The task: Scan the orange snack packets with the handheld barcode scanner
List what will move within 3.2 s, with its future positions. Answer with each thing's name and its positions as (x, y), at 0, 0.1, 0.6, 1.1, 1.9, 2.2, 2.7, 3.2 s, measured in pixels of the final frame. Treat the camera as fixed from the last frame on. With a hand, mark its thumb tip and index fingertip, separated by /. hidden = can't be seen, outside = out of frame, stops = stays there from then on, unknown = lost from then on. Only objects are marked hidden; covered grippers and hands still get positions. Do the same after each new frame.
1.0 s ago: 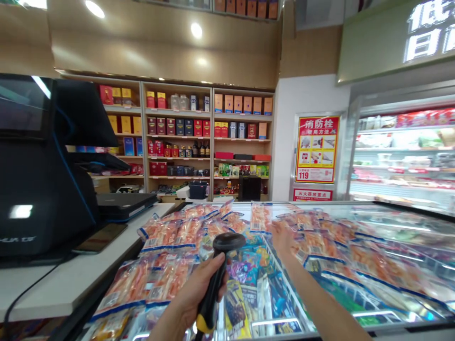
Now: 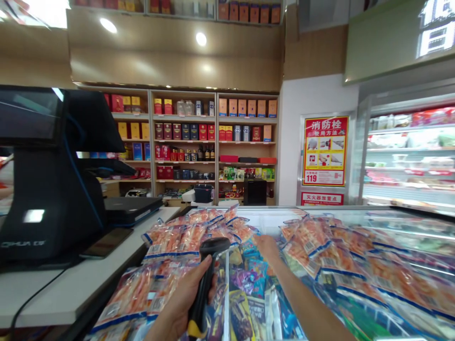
black and yellow barcode scanner: (206, 275) (200, 276) (202, 283) (217, 291) (189, 279) (185, 285) (198, 289) (211, 283)
orange snack packet: (244, 230) (242, 229) (254, 228) (257, 234) (278, 233) stops
orange snack packet: (223, 235) (223, 235) (223, 235) (223, 235) (223, 235) (222, 239) (243, 230) (255, 226)
left hand: (213, 257)/(218, 267) (207, 259)/(212, 271) (207, 261)/(216, 271) (222, 267)/(230, 279) (195, 259)/(200, 271) (188, 266)/(197, 278) (204, 271)/(213, 281) (215, 267)/(224, 280)
right hand: (257, 233)/(258, 242) (245, 234)/(249, 242) (263, 238)/(261, 238) (270, 243)/(267, 242) (255, 240)/(257, 235) (233, 242)/(232, 244) (257, 238)/(255, 239) (265, 235)/(263, 235)

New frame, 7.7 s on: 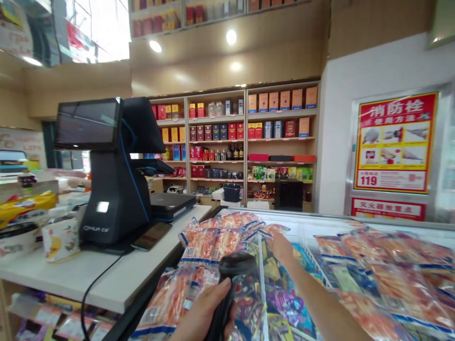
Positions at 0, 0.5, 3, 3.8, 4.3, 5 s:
black and yellow barcode scanner: (227, 294) (219, 303) outside (253, 335) (254, 325) (247, 326)
orange snack packet: (274, 231) (277, 250) (280, 246) (292, 249) (302, 245) (321, 249)
left hand: (230, 276)/(240, 292) (222, 283)/(234, 296) (247, 316)/outside (256, 305)/(271, 323) (258, 298)/(272, 313) (253, 295)/(264, 312)
right hand: (270, 240)/(270, 232) (288, 263)/(285, 268) (282, 249)/(283, 246) (305, 255)/(302, 257) (316, 251)/(313, 252) (335, 252)/(331, 251)

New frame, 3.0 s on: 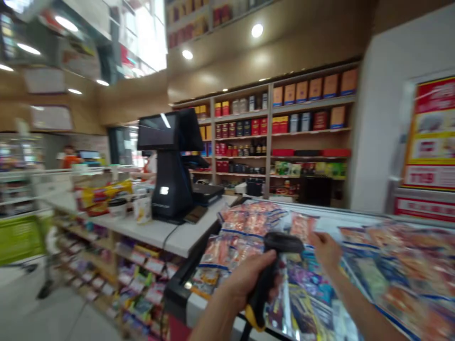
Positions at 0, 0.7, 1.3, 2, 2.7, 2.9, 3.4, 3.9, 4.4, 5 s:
black and yellow barcode scanner: (271, 269) (279, 265) (280, 260) (275, 260) (224, 253) (230, 254) (264, 259) (282, 263) (305, 251) (297, 256)
orange snack packet: (302, 228) (312, 230) (322, 228) (342, 234) hidden hidden hidden hidden hidden hidden
orange snack packet: hidden hidden hidden hidden (257, 224) (257, 221) (315, 224) (326, 226) (409, 236) (405, 250)
left hand: (276, 252)/(290, 271) (282, 248)/(292, 263) (283, 245)/(292, 257) (279, 244)/(287, 257) (228, 238)/(232, 252) (234, 237)/(240, 250) (267, 245)/(276, 257) (286, 245)/(295, 260) (311, 234)/(316, 246) (300, 237)/(306, 252)
right hand: (304, 230)/(305, 229) (325, 235)/(322, 237) (335, 233)/(333, 234) (355, 237)/(352, 236) (263, 220)/(263, 230) (261, 221)/(261, 230) (322, 224)/(321, 225) (334, 228)/(333, 233) (430, 240)/(427, 246) (398, 254)/(400, 243)

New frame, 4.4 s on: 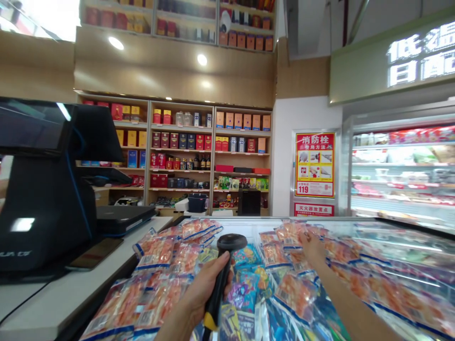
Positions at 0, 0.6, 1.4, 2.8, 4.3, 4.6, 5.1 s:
black and yellow barcode scanner: (223, 271) (216, 280) (116, 310) (185, 306) (99, 332) (101, 339) (171, 313)
orange snack packet: (294, 233) (292, 244) hidden hidden hidden hidden hidden
orange snack packet: (186, 258) (186, 258) (181, 262) (238, 244) hidden hidden hidden
orange snack packet: (165, 299) (165, 299) (165, 299) (165, 299) (155, 311) (179, 296) (231, 253)
left hand: (228, 251)/(233, 263) (220, 257)/(226, 271) (130, 283)/(139, 294) (188, 282)/(203, 296) (112, 300)/(117, 322) (113, 309)/(114, 339) (176, 291)/(183, 314)
right hand: (301, 233)/(301, 238) (289, 249)/(290, 239) (191, 256)/(197, 267) (249, 241)/(249, 245) (186, 275)/(190, 293) (203, 263)/(203, 274) (246, 235)/(244, 245)

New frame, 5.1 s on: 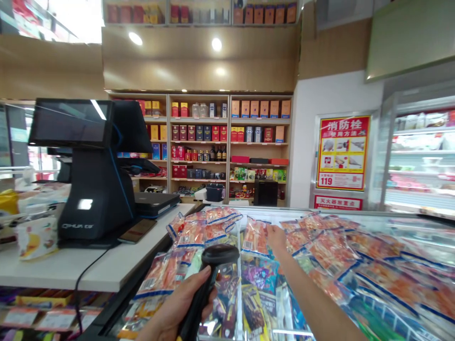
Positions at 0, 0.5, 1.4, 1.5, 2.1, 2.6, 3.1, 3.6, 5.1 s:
black and yellow barcode scanner: (208, 282) (232, 271) (215, 274) (206, 273) (118, 285) (150, 277) (167, 274) (196, 276) (193, 270)
orange snack packet: (257, 238) (292, 234) (306, 240) (299, 241) hidden hidden hidden hidden hidden
orange snack packet: (159, 275) (159, 275) (159, 275) (159, 275) (161, 273) (184, 263) (197, 263) (243, 255) (292, 244)
left hand: (211, 265)/(217, 285) (236, 253)/(243, 265) (221, 253)/(226, 269) (211, 253)/(217, 267) (127, 266)/(136, 280) (158, 258)/(164, 270) (173, 255)/(178, 270) (200, 258)/(208, 270) (198, 254)/(205, 265)
right hand: (268, 223)/(266, 232) (298, 221)/(296, 227) (296, 248)/(295, 243) (286, 245)/(286, 239) (114, 332)/(126, 295) (167, 288)/(169, 272) (204, 256)/(205, 264) (248, 244)/(248, 246) (271, 230)/(268, 223)

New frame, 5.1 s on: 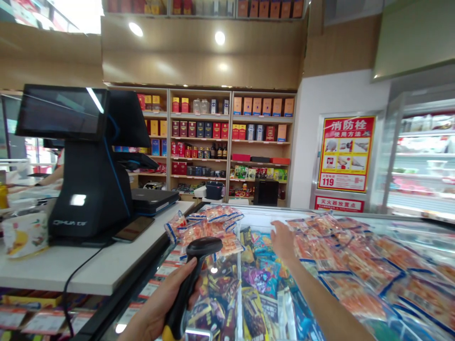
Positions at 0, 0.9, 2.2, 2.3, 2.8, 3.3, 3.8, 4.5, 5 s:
black and yellow barcode scanner: (193, 276) (202, 278) (207, 268) (204, 269) (189, 263) (182, 259) (194, 261) (212, 259) (192, 252)
orange snack packet: (227, 244) hidden (305, 225) (305, 227) hidden hidden hidden hidden hidden
orange snack packet: hidden hidden (223, 214) (223, 214) (223, 214) (219, 213) (231, 213) (262, 213) (299, 225)
left hand: (198, 258)/(206, 270) (205, 263)/(209, 282) (212, 250)/(217, 265) (208, 250)/(213, 265) (194, 245)/(199, 256) (185, 242)/(193, 253) (199, 242)/(207, 253) (216, 242)/(222, 254) (199, 236)/(202, 246)

